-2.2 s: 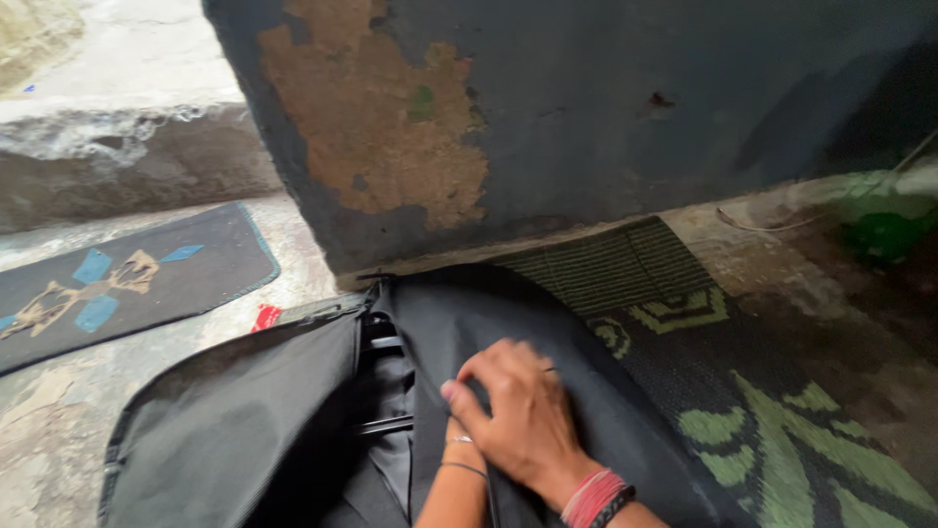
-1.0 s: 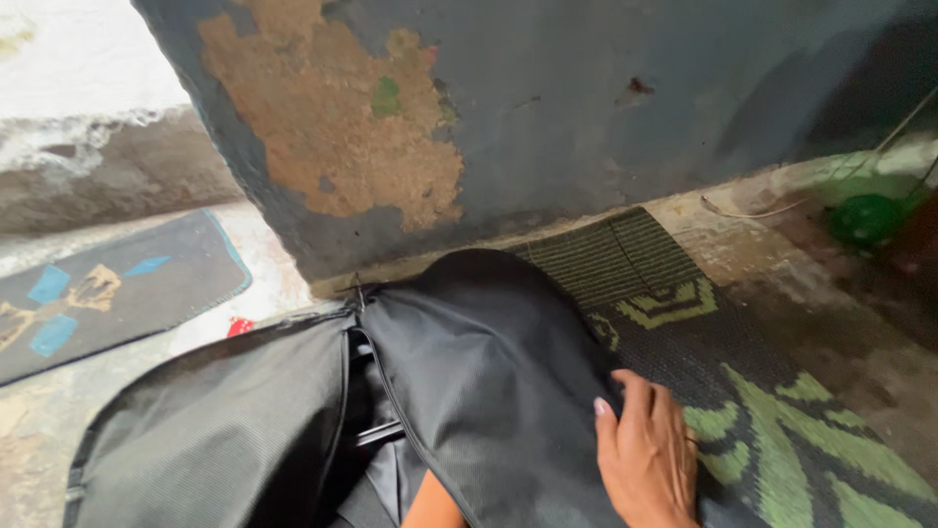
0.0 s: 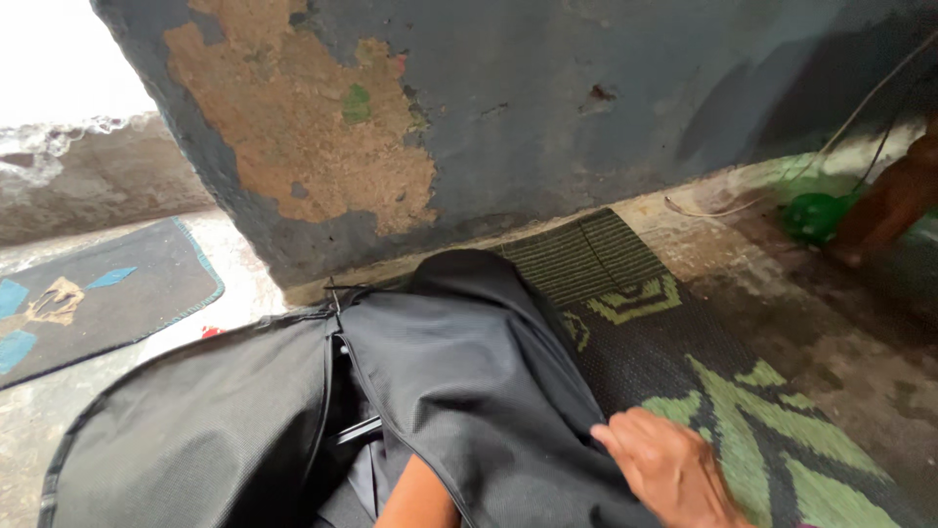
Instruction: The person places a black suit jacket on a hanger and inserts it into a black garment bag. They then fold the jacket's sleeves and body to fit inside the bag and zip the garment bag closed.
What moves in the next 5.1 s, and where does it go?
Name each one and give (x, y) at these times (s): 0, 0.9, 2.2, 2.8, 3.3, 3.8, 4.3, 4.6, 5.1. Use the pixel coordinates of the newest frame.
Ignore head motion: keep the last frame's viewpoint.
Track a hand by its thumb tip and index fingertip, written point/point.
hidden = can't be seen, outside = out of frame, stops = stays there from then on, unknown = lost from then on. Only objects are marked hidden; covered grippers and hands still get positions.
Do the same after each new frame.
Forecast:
black garment bag: (359, 414) (353, 441) outside outside outside (358, 462) outside outside outside
black suit jacket on a hanger: (356, 487) (350, 486) outside outside stops
left hand: (508, 348)/(509, 329) (441, 429)/(452, 409) outside outside/(373, 517) (365, 525)/(339, 442) (353, 469)/(328, 396) outside/(372, 513) outside outside
right hand: (603, 430)/(630, 442) (432, 479)/(431, 489) outside/(416, 505) outside outside/(377, 452) (354, 525)/(376, 435) outside/(420, 513) outside outside

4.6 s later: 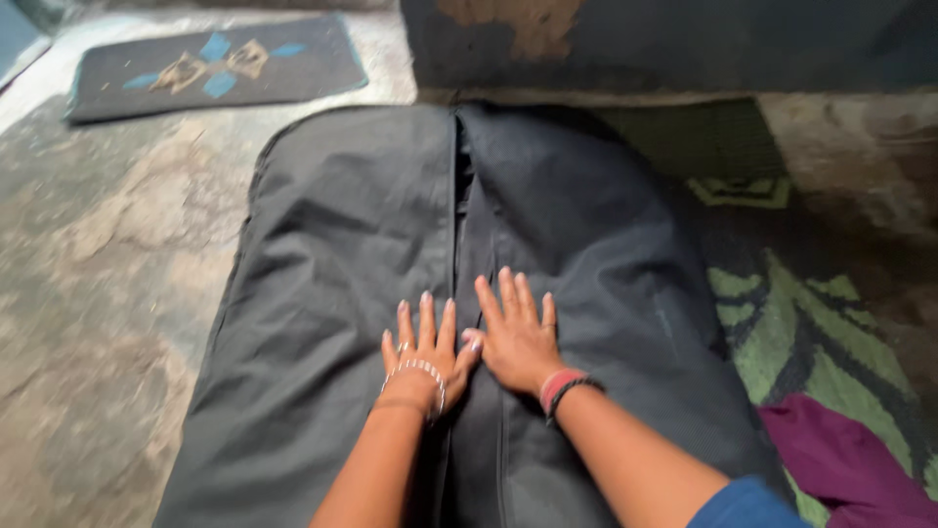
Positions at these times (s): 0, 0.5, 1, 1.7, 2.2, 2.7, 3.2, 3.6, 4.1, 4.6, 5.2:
black garment bag: (469, 330) (478, 396) (450, 504) outside outside outside outside outside outside outside outside
black suit jacket on a hanger: (475, 367) (475, 367) (475, 367) (475, 367) (475, 367) (475, 367) (500, 351) (497, 349) (507, 377) (515, 373) (514, 405)
left hand: (476, 346)/(448, 304) (481, 406)/(472, 356) outside/(447, 496) outside outside outside outside outside outside outside outside
right hand: (470, 335)/(483, 281) (488, 392)/(496, 333) outside outside outside outside outside outside outside outside outside

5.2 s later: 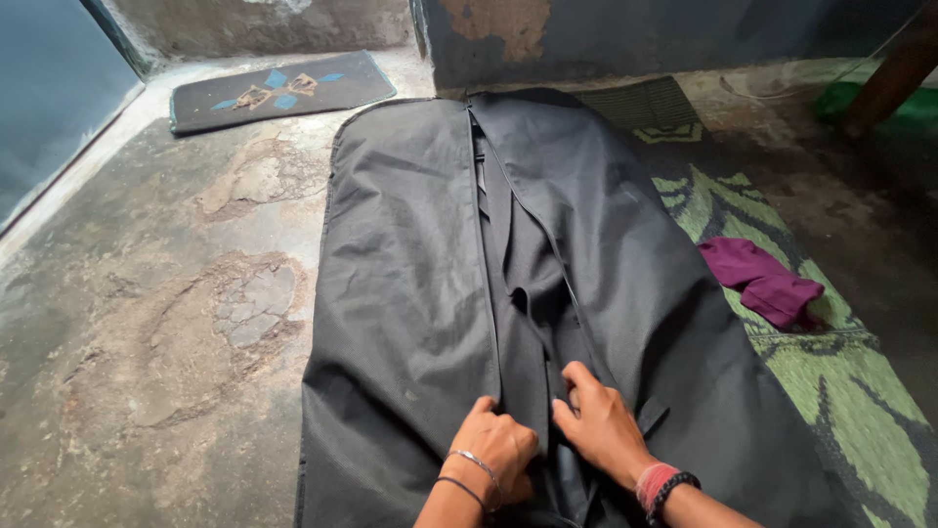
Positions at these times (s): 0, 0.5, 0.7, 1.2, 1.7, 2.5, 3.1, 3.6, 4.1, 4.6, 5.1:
left hand: (517, 472)/(517, 457) (477, 404)/(477, 384) (474, 407)/(474, 384) (477, 403)/(477, 374) (493, 411)/(497, 377) (537, 438)/(511, 457) (576, 449)/(531, 454) (558, 446)/(531, 400) (567, 523)/(544, 421) outside/(551, 423) outside/(568, 481)
right hand: (563, 395)/(577, 378) (546, 437)/(545, 420) (549, 429)/(550, 419) (513, 479)/(507, 476) (520, 457)/(519, 446) (559, 427)/(606, 375) (569, 481)/(585, 482) (591, 441)/(599, 389) outside/(587, 508) outside/(582, 522) (579, 495)/(582, 484)

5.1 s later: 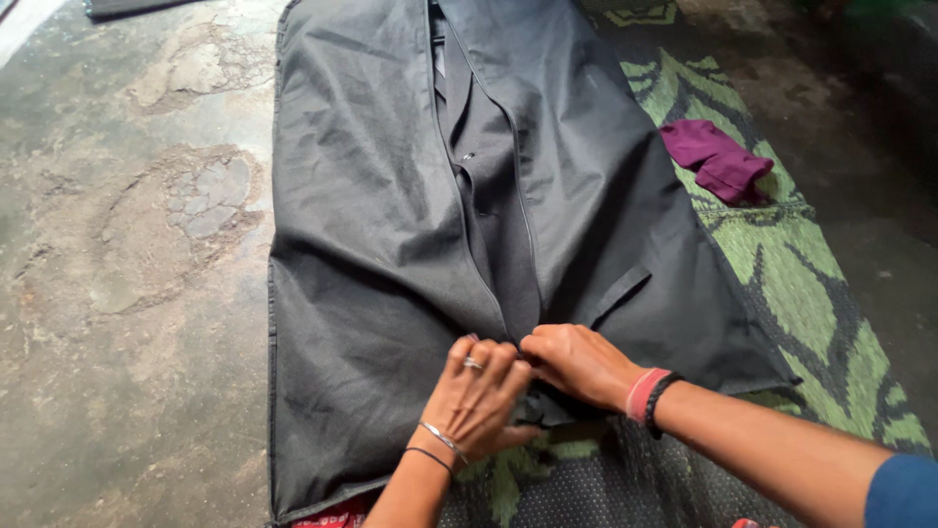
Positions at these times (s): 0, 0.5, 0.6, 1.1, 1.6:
left hand: (535, 432)/(522, 358) (538, 412)/(537, 411) (536, 418)/(537, 416) (527, 336)/(538, 326) (529, 323)/(521, 321)
right hand: (533, 371)/(536, 361) (534, 313)/(528, 314) (531, 283)/(525, 284) (524, 243)/(517, 242) (507, 214)/(503, 216)

